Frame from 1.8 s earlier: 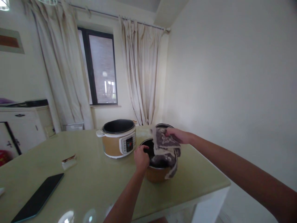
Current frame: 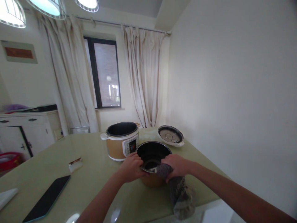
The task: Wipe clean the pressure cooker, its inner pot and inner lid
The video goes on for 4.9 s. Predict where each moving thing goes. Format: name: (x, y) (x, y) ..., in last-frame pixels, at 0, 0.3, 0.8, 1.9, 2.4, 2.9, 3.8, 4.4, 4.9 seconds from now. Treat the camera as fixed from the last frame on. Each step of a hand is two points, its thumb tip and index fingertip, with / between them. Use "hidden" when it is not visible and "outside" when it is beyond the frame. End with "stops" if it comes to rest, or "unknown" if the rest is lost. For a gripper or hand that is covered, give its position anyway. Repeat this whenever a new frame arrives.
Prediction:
gray patterned cloth: (179, 191) (180, 194) (180, 187) (170, 187) (156, 160) (126, 162) (136, 172) (137, 185) (137, 179)
copper-colored inner pot: (154, 162) (154, 161) (152, 161) (153, 158) (145, 158) (145, 158) (154, 161) (152, 161) (151, 160)
left hand: (149, 177)/(142, 170) (153, 178)/(146, 175) (153, 175)/(149, 174) (156, 172)/(152, 167) (146, 177)/(145, 166) (120, 174)/(122, 166) (133, 158)/(134, 158) (132, 164)/(130, 157) (130, 162)/(128, 156)
right hand: (166, 182)/(162, 167) (160, 189)/(159, 171) (164, 184)/(163, 168) (156, 175)/(157, 163) (164, 140)/(164, 140) (130, 154)/(134, 148) (150, 174)/(159, 173) (135, 168)/(142, 167) (143, 166)/(147, 168)

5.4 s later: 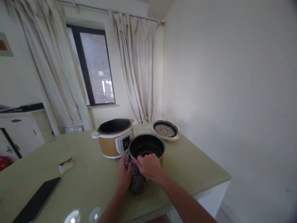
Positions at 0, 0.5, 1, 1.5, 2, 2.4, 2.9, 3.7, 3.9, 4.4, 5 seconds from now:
gray patterned cloth: (136, 178) (139, 188) (144, 189) (127, 175) (153, 199) (148, 190) (145, 185) (147, 193) (146, 189) (139, 173) (137, 178)
left hand: (130, 162)/(128, 152) (130, 168)/(130, 165) (137, 167)/(135, 161) (126, 157)/(126, 152) (143, 172)/(141, 166) (136, 171)/(130, 165) (135, 170)/(128, 162) (138, 173)/(135, 166) (135, 173)/(132, 165) (131, 156)/(128, 152) (129, 160)/(127, 155)
right hand: (136, 161)/(142, 163) (139, 166)/(145, 167) (139, 158)/(144, 161) (142, 168)/(149, 169) (138, 156)/(142, 161) (149, 156)/(150, 150) (141, 163)/(150, 166) (134, 157)/(138, 161) (143, 158)/(146, 156) (138, 156)/(145, 161) (135, 159)/(142, 164)

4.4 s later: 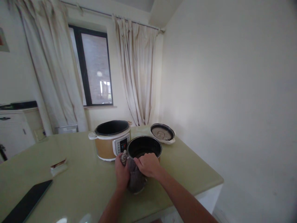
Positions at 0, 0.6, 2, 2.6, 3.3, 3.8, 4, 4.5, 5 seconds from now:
gray patterned cloth: (135, 175) (133, 180) (139, 184) (136, 175) (140, 184) (130, 175) (132, 180) (137, 186) (136, 177)
left hand: (128, 158)/(125, 153) (126, 162)/(123, 156) (133, 168)/(131, 162) (127, 161)/(125, 155) (134, 170)/(133, 162) (124, 161)/(121, 156) (124, 162)/(122, 158) (132, 166)/(128, 161) (128, 163)/(125, 158)
right hand: (135, 158)/(141, 163) (132, 161)/(139, 166) (126, 155)/(136, 161) (141, 157)/(150, 161) (127, 158)/(136, 162) (130, 167)/(142, 165) (125, 168)/(139, 168) (125, 160)/(133, 159) (136, 160)/(145, 165)

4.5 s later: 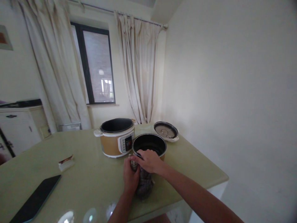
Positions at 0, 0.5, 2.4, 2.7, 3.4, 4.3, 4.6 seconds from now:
gray patterned cloth: (143, 181) (142, 173) (140, 177) (151, 180) (148, 178) stops
copper-colored inner pot: (150, 152) (151, 152) (151, 152) (153, 151) (156, 150) (151, 151) (155, 152)
left hand: (137, 163)/(134, 158) (133, 159)/(130, 154) (134, 157)/(133, 154) (140, 160)/(138, 156) (138, 162)/(136, 156) stops
right hand: (132, 156)/(138, 156) (142, 156)/(150, 162) unknown

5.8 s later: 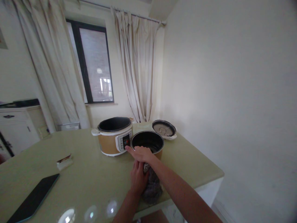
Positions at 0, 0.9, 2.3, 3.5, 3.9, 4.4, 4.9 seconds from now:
gray patterned cloth: (152, 186) (150, 178) (153, 175) (165, 164) (164, 162) (157, 140) (173, 159)
copper-colored inner pot: (148, 148) (147, 148) (150, 147) (147, 151) (143, 156) (144, 167) (148, 167)
left hand: (145, 168)/(145, 158) (142, 165)/(141, 156) (147, 164)/(147, 158) (144, 147)/(142, 157) (139, 153)/(136, 164) (138, 166)/(129, 176) (145, 175)/(138, 176)
right hand: (125, 146)/(134, 153) (124, 142)/(131, 148) (148, 184)/(154, 161) (168, 158)/(169, 153) (166, 156)/(163, 152) (157, 143)/(156, 137) (173, 152)/(173, 149)

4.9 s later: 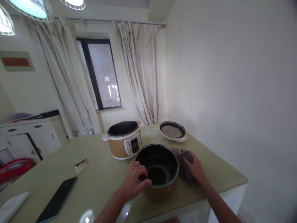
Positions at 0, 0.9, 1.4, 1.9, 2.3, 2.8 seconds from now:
gray patterned cloth: (184, 162) (205, 163) (205, 163) (205, 162) (206, 163) (213, 171)
copper-colored inner pot: (157, 172) (180, 151) stops
white and gold pressure cooker body: (124, 139) (124, 139) (125, 139) (127, 145) (129, 154) (131, 157)
left hand: (154, 181)/(147, 181) (188, 162)/(180, 157) (140, 134)/(136, 128) (134, 144)/(130, 139) (137, 156)/(133, 150) (138, 161)/(135, 152)
right hand: (183, 155)/(184, 152) (210, 161)/(211, 161) (210, 162)/(212, 161) (210, 161)/(212, 160) (209, 161)/(212, 160) (218, 171)/(221, 167)

